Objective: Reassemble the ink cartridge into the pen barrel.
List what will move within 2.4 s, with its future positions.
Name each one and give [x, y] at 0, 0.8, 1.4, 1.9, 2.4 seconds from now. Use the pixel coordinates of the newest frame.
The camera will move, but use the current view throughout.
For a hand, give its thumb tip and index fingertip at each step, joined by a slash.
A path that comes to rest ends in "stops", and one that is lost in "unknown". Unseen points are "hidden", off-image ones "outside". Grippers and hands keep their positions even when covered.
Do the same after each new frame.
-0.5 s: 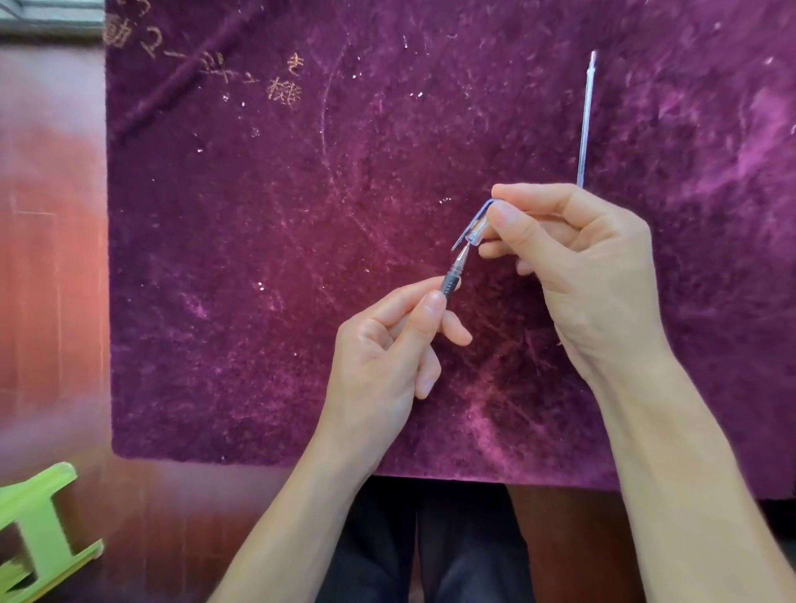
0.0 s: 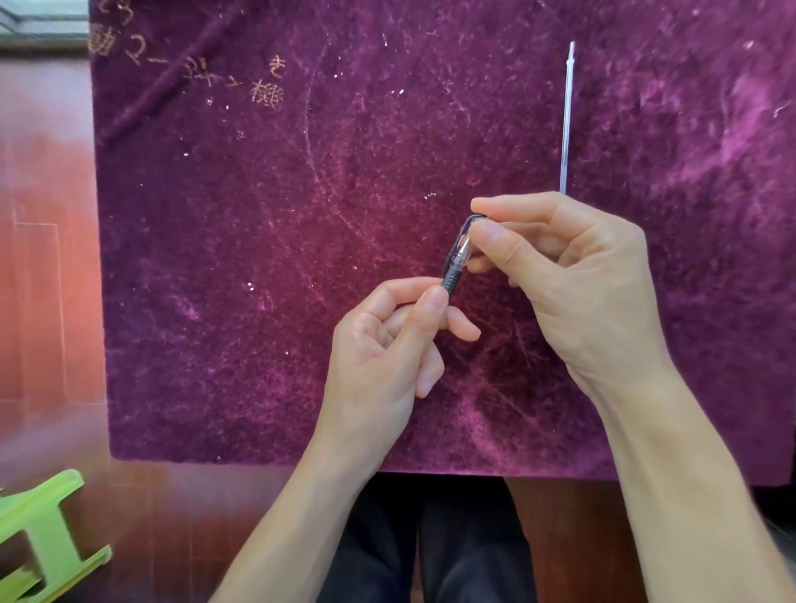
pen with black grip: [445, 290] [432, 290] [436, 295] [380, 166] [374, 143]
clear pen cap with clip: [464, 239] [443, 245] [437, 250] [380, 98] [368, 64]
left hand: [433, 293]/[448, 290] [427, 300]/[434, 295] [438, 306]/[440, 304] [389, 143]/[382, 155] [384, 105]/[366, 119]
right hand: [481, 231]/[481, 211] [463, 235]/[452, 219] [452, 237]/[449, 201] [493, 344]/[488, 355] [505, 338]/[499, 357]

